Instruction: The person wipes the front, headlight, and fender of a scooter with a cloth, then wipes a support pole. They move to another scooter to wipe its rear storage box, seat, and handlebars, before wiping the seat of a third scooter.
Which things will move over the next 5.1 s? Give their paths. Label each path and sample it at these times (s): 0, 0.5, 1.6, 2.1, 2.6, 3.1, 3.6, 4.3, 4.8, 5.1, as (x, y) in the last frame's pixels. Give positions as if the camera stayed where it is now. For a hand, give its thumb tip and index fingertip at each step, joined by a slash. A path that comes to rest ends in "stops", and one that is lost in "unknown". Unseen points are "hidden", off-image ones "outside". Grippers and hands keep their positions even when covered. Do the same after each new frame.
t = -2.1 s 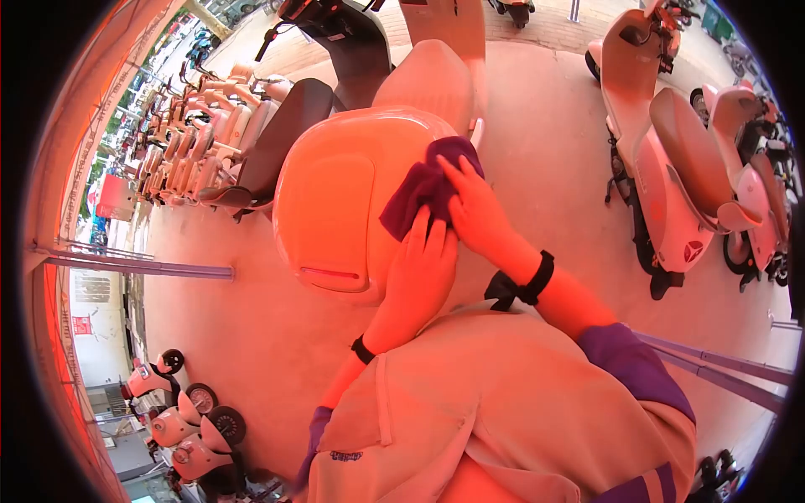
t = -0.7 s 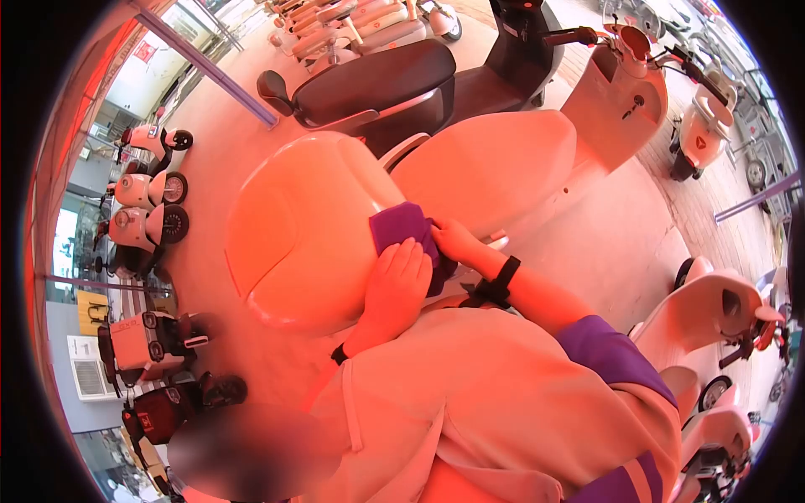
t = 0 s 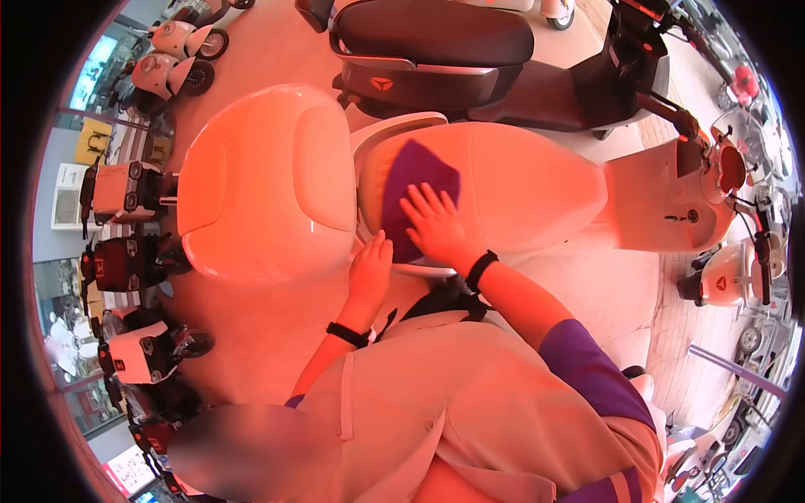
purple cleaning cloth: (419, 189) (460, 173) (534, 147) (499, 139) (488, 120) (583, 162) (482, 158) (512, 213) (467, 230) (529, 250)
left hand: (385, 255)/(386, 239) (439, 227)/(442, 207) (532, 190)/(540, 172) (497, 172)/(495, 163) (491, 146)/(493, 131) (576, 181)/(577, 172) (482, 206)/(487, 187) (474, 250)/(484, 244) (445, 267)/(457, 259) (490, 286)/(505, 281)
right hand: (412, 228)/(407, 199) (456, 214)/(465, 180) (542, 171)/(539, 151) (501, 150)/(500, 129) (489, 133)/(485, 127) (581, 168)/(586, 159) (495, 187)/(484, 164) (493, 239)/(502, 213) (469, 254)/(472, 232) (521, 268)/(535, 256)

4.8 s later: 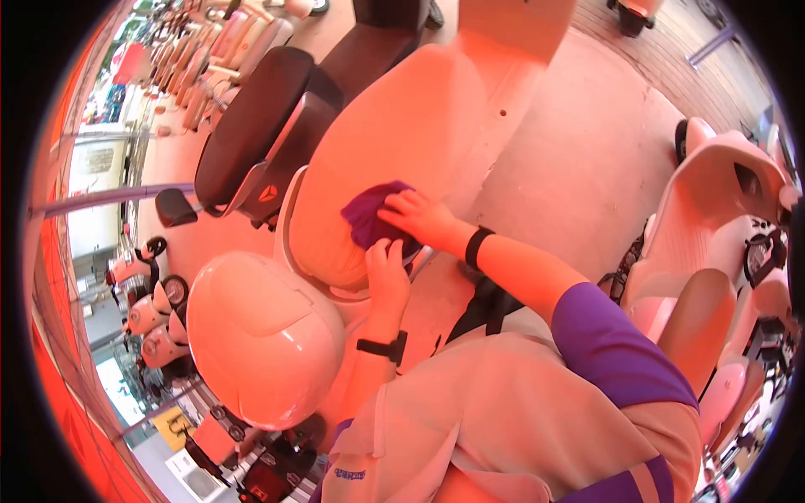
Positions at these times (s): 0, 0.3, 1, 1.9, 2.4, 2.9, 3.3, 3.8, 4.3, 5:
purple cleaning cloth: (379, 215) (445, 164) (488, 159) (482, 159) (493, 135) (485, 139) (485, 125) (483, 146) (490, 135) (485, 163)
left hand: (399, 256)/(397, 241) (457, 223)/(462, 206) (486, 218)/(494, 201) (483, 204)/(490, 186) (497, 176)/(497, 163) (497, 165)/(493, 148) (493, 158)/(491, 144) (484, 177)/(477, 167) (495, 162)/(495, 150) (499, 196)/(495, 187)
right hand: (405, 225)/(384, 212) (460, 182)/(455, 161) (483, 167)/(482, 154) (475, 170)/(473, 169) (484, 142)/(484, 142) (481, 143)/(476, 146) (481, 128)/(475, 117) (491, 157)/(484, 145) (489, 136)/(482, 124) (486, 179)/(479, 173)

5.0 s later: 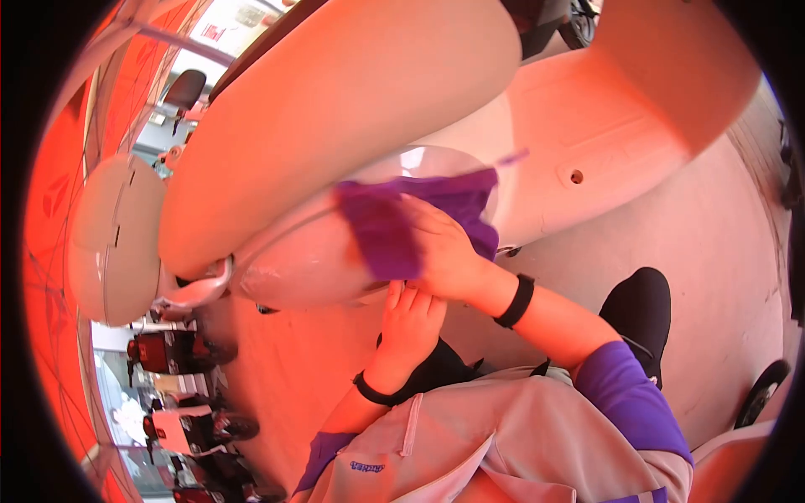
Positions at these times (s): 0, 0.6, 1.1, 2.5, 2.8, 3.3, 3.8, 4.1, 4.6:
purple cleaning cloth: (415, 224) (431, 226) (398, 214) (364, 208) (282, 259) (339, 233) (314, 245) (331, 229) (478, 201)
left hand: (435, 302)/(438, 285) (437, 293)/(435, 271) (385, 281)/(383, 255) (369, 270)/(362, 238) (314, 285)/(299, 262) (349, 266)/(316, 241) (314, 267)/(262, 260) (292, 254)/(238, 256) (456, 238)/(449, 209)
right hand: (397, 258)/(375, 234) (416, 220)/(402, 202) (420, 182)/(390, 167) (371, 155)/(348, 161) (248, 235)/(231, 239) (366, 209)/(338, 203) (358, 235)/(323, 212) (371, 234)/(344, 214) (487, 215)/(487, 182)

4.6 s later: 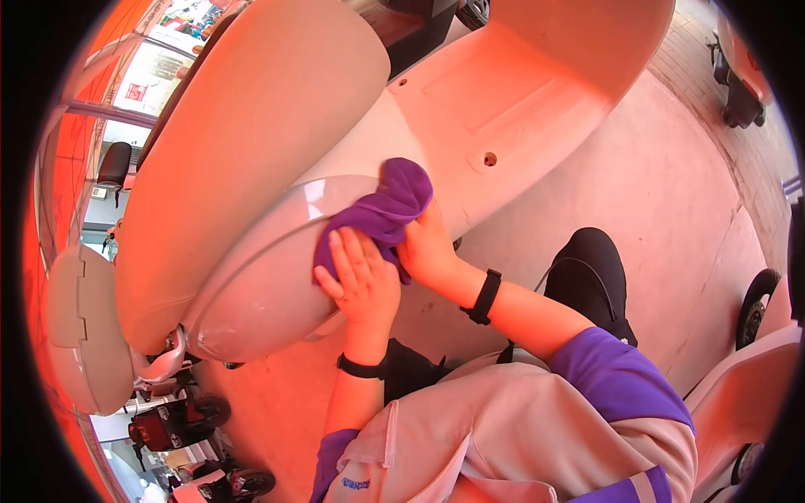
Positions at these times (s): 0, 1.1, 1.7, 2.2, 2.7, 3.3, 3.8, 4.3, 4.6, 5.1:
purple cleaning cloth: (381, 214) (426, 239) (389, 203) (346, 239) (336, 224) (398, 233) (401, 227) (417, 221) (370, 224) (343, 288)
left hand: (372, 255)/(353, 230) (412, 267)/(412, 250) (365, 263)/(364, 244) (334, 298)/(316, 274) (346, 284)/(335, 260) (381, 289)/(388, 259) (385, 295)/(384, 261) (414, 282)/(411, 244) (408, 296)/(369, 268) (376, 317)/(340, 303)
right hand: (395, 225)/(384, 193) (433, 254)/(432, 238) (390, 225)/(379, 203) (348, 249)/(321, 228) (334, 230)/(320, 211) (414, 226)/(397, 199) (401, 238)/(399, 198) (417, 224)/(415, 197) (368, 233)/(365, 211) (350, 295)/(323, 294)

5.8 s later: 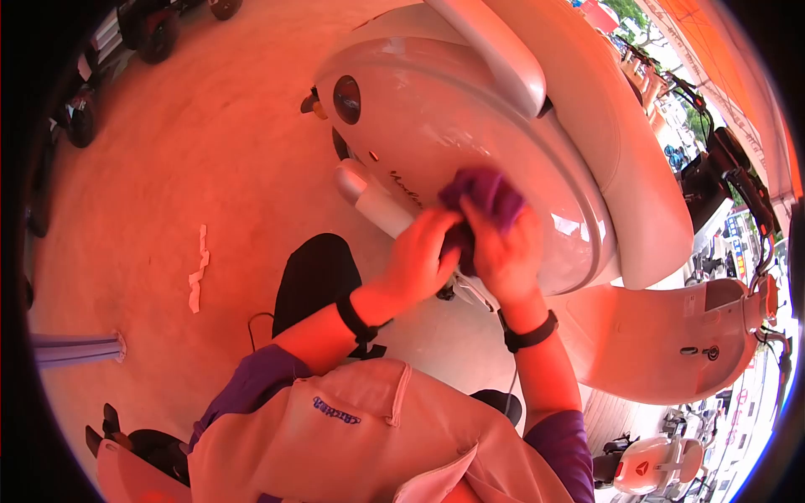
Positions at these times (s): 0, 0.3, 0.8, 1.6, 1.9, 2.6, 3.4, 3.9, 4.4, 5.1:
purple cleaning cloth: (479, 207) (401, 167) (383, 180) (566, 271) (566, 279) (592, 284) (612, 280) (568, 284) (595, 278) hidden
left hand: (450, 245)/(453, 214) (405, 217)/(397, 193) (397, 216)/(393, 199) (527, 267)/(554, 262) (564, 263)/(592, 262) (580, 271)/(604, 272) (583, 274)/(601, 271) (573, 270)/(597, 268) (571, 273)/(586, 272) unknown
right hand: (478, 229)/(468, 198) (401, 213)/(393, 184) (392, 216)/(383, 194) (545, 291)/(569, 271) (533, 298)/(560, 284) (583, 288)/(598, 284) (611, 277)/(633, 276) (543, 286)/(556, 284) (593, 282)/(606, 279) unknown

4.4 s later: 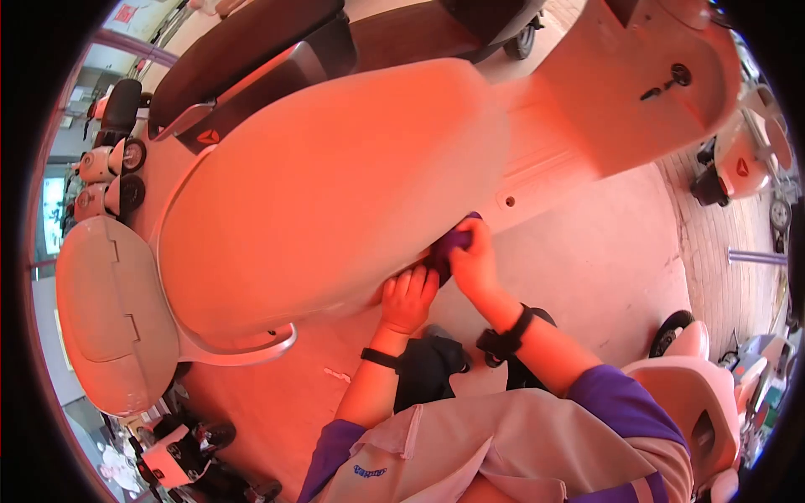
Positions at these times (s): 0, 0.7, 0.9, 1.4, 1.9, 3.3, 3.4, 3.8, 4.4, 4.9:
purple cleaning cloth: (450, 248) (791, 271) hidden hidden hidden hidden hidden hidden hidden hidden
left hand: (426, 283)/(434, 267) (716, 345)/(736, 276) unknown

